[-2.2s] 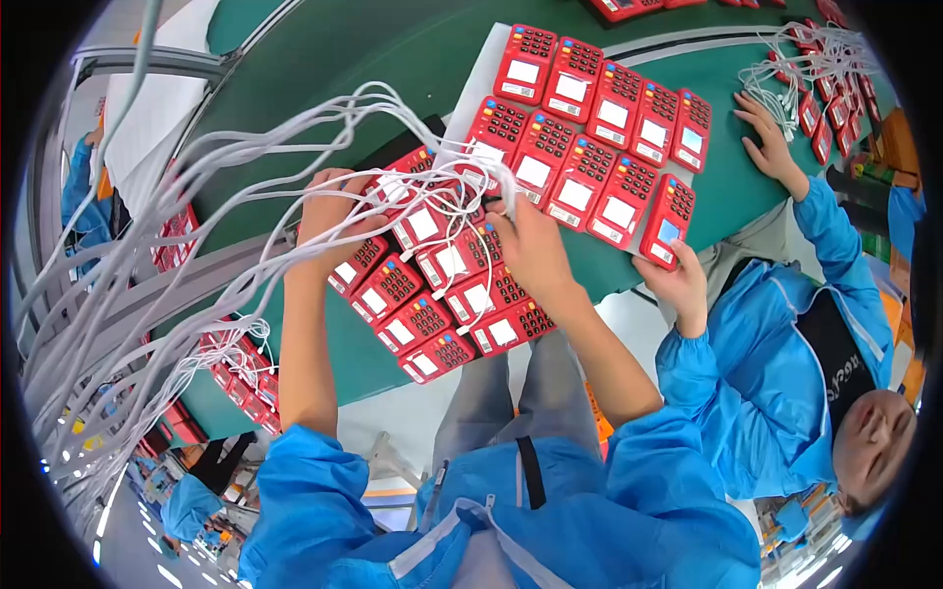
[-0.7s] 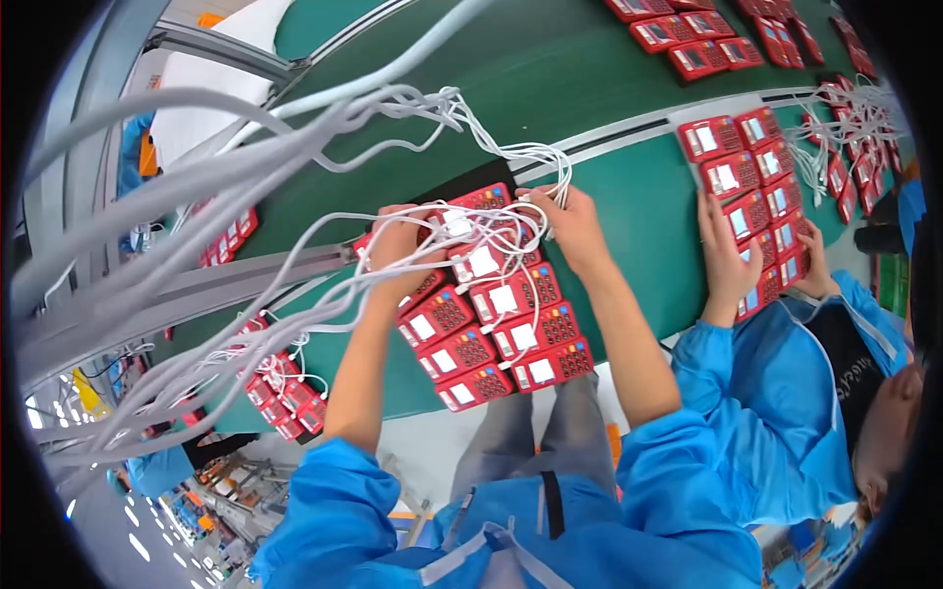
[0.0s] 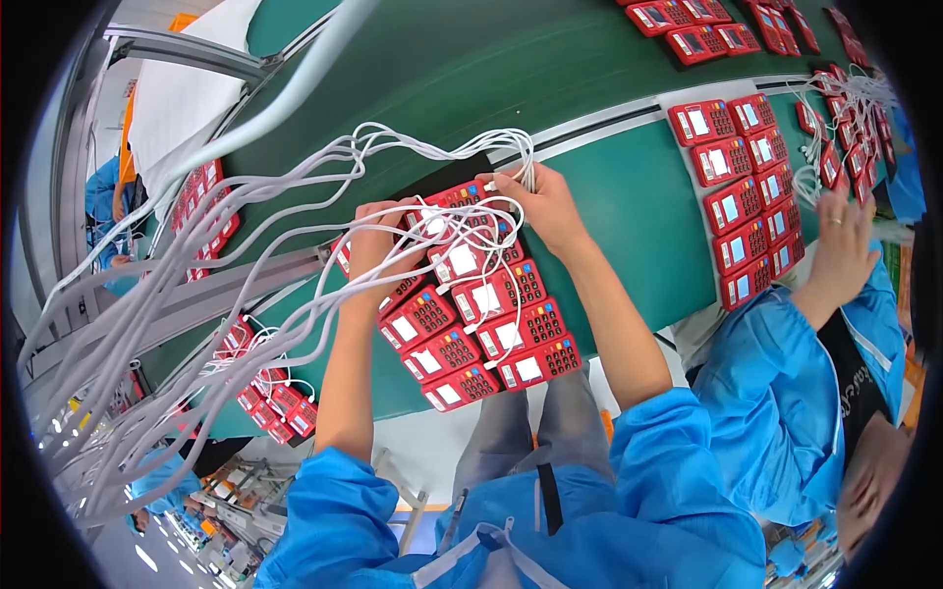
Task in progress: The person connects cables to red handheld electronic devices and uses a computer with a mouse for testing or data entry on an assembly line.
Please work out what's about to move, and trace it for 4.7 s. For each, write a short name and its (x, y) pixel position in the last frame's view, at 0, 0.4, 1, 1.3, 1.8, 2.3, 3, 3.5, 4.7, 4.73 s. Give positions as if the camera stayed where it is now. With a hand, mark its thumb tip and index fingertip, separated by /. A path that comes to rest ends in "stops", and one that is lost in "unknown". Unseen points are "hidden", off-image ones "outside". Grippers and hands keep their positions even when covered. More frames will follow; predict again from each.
bunch of white cables: (522, 146) (521, 146) (538, 142) (556, 169) (551, 171) (548, 167) (543, 167) (561, 201) stops
left hand: (426, 241)/(415, 203) (427, 238)/(416, 199) (418, 244)/(407, 202) (419, 244)/(408, 219) (456, 265)/(437, 241) (448, 264)/(432, 237) (445, 263)/(435, 237) (485, 309)/(453, 279) (495, 315)/(464, 269) (495, 315)/(464, 269)
right hand: (498, 177)/(494, 180) (492, 179)/(492, 182) (541, 158)/(562, 169) (564, 202)/(577, 210) (546, 216)/(541, 221) (536, 226)/(541, 228) (523, 204)/(520, 206) (556, 260)/(565, 267) (542, 238)/(537, 252) (542, 237)/(537, 250)

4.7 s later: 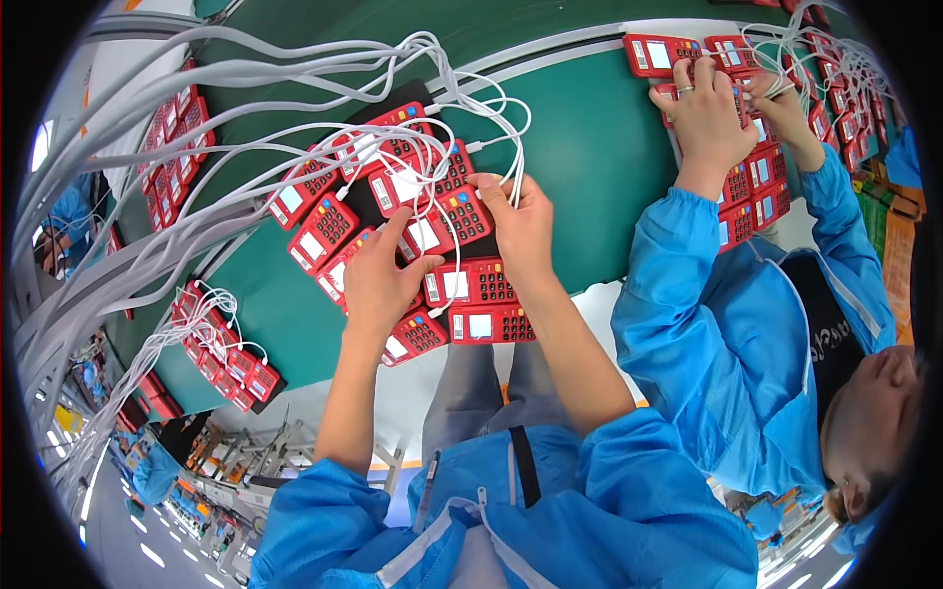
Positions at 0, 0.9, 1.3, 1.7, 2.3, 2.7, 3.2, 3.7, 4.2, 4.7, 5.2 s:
bunch of white cables: (513, 133) (525, 158) (531, 157) (538, 160) (541, 155) (536, 157) (549, 169) (549, 169) (548, 167) (523, 165) (523, 165)
red handheld terminal: (470, 281) (469, 280) (461, 268) (462, 267) stops
red handheld terminal: (492, 324) (492, 324) (492, 324) (492, 324) (492, 324) (495, 320) (492, 306) (495, 306) (500, 304) (493, 304) (491, 303)
left hand: (441, 261)/(405, 212) (447, 299)/(417, 268) (465, 295)/(438, 255) (457, 293)/(439, 252) (462, 293)/(444, 247) (497, 347)/(504, 297) (505, 328)/(476, 279) (506, 327)/(481, 280) (513, 326)/(484, 278) (479, 324)/(471, 287) (478, 310)/(473, 278)
right hand: (489, 173)/(485, 188) (516, 258)/(520, 263) (513, 224)/(507, 225) (507, 229)/(506, 233) (496, 238)/(497, 235) (527, 235)/(547, 243) (530, 253)/(525, 251) (531, 261)/(538, 259) (524, 273)/(527, 264) (526, 302)/(531, 288) (525, 305)/(532, 266)

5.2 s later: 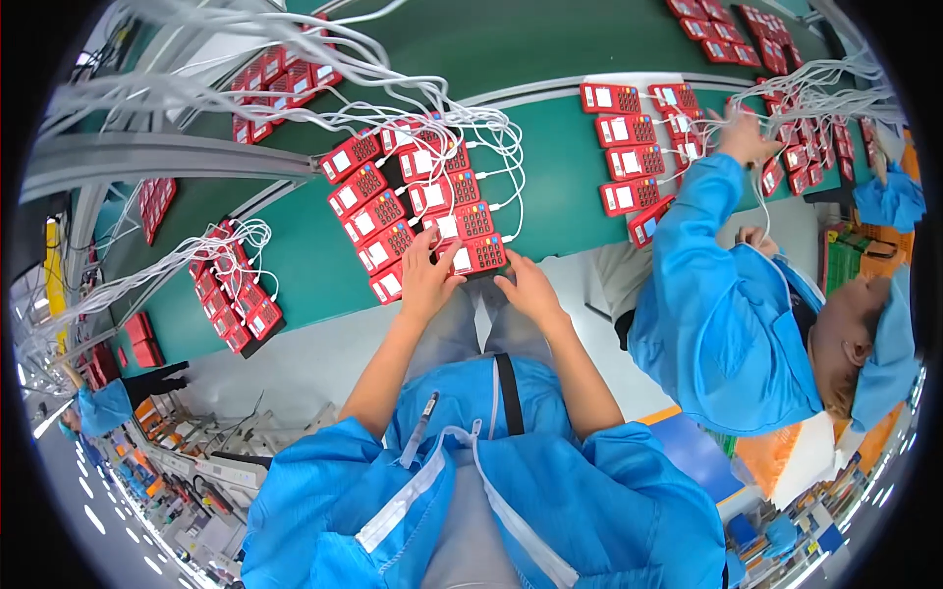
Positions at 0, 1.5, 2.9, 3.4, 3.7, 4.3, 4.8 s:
left hand: (461, 278)/(460, 246) (342, 300)/(340, 307) unknown
right hand: (498, 280)/(507, 252) outside outside outside outside outside outside

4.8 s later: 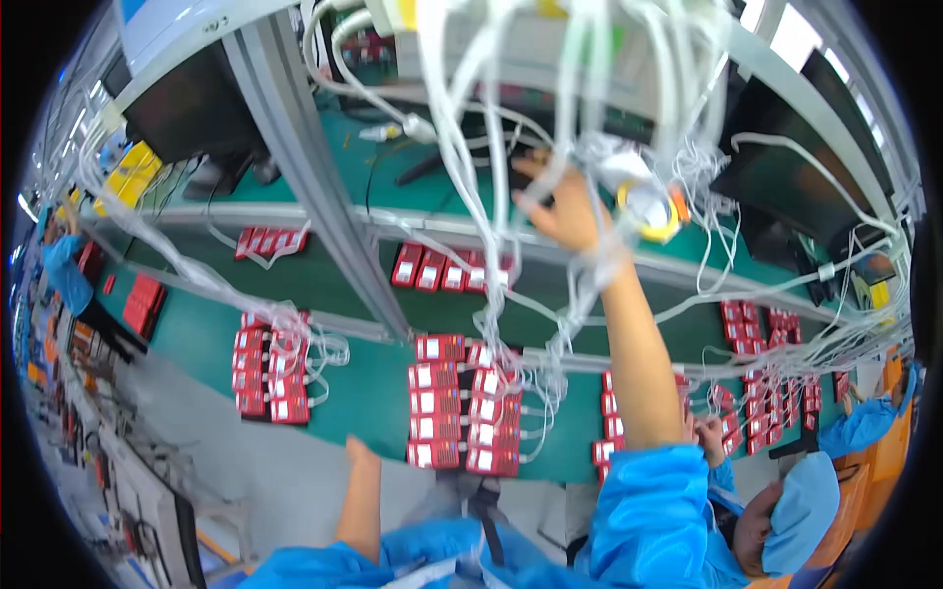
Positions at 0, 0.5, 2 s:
left hand: (343, 426)/(347, 422) (336, 432)/(350, 442) (336, 428)/(348, 439)
right hand: (514, 200)/(515, 164) (534, 196)/(535, 159) (537, 197)/(535, 161)

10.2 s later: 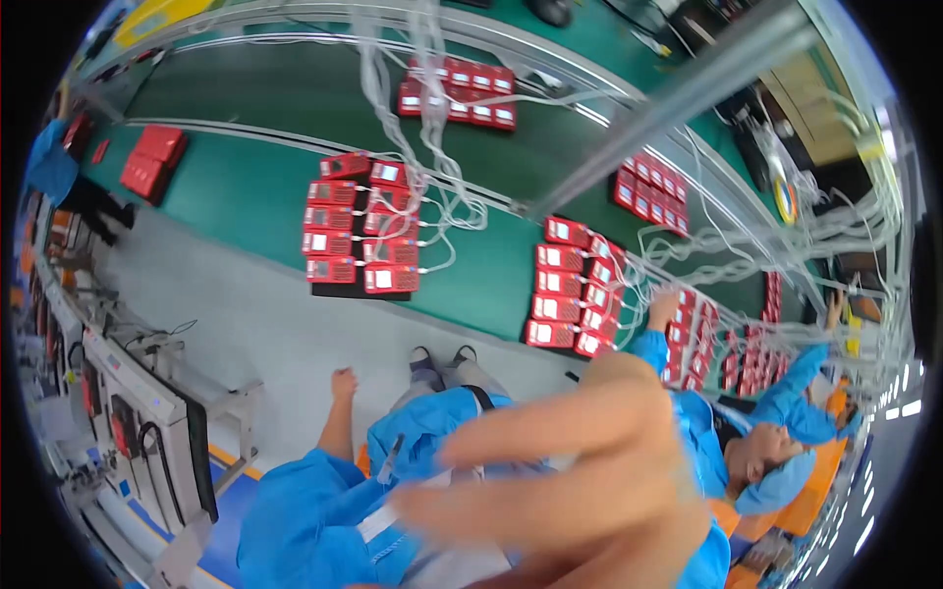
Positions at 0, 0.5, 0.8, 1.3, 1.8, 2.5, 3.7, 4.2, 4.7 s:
black tray of red terminals: (458, 93) (458, 93) (440, 93) (402, 86) (239, 135) (230, 177) stops
bunch of white cables: (451, 211) (451, 211) (451, 211) (451, 211) (451, 211) (430, 212) (422, 214) (423, 202) (419, 201)
left hand: (345, 364)/(349, 370) (338, 136)/(339, 133) (413, 111)/(413, 115) (380, 104)/(383, 110) (243, 196)/(243, 201) (310, 278)/(306, 277) (309, 258)/(303, 252) (315, 252)/(309, 251) (312, 230)/(307, 225)
right hand: (441, 550)/(422, 529) (474, 347)/(469, 340) (497, 405)/(485, 389) (443, 369)/(439, 362) (435, 341)/(433, 338) (375, 275)/(369, 261) (360, 253)/(360, 245) (363, 229)/(363, 218) (358, 223)/(355, 211)

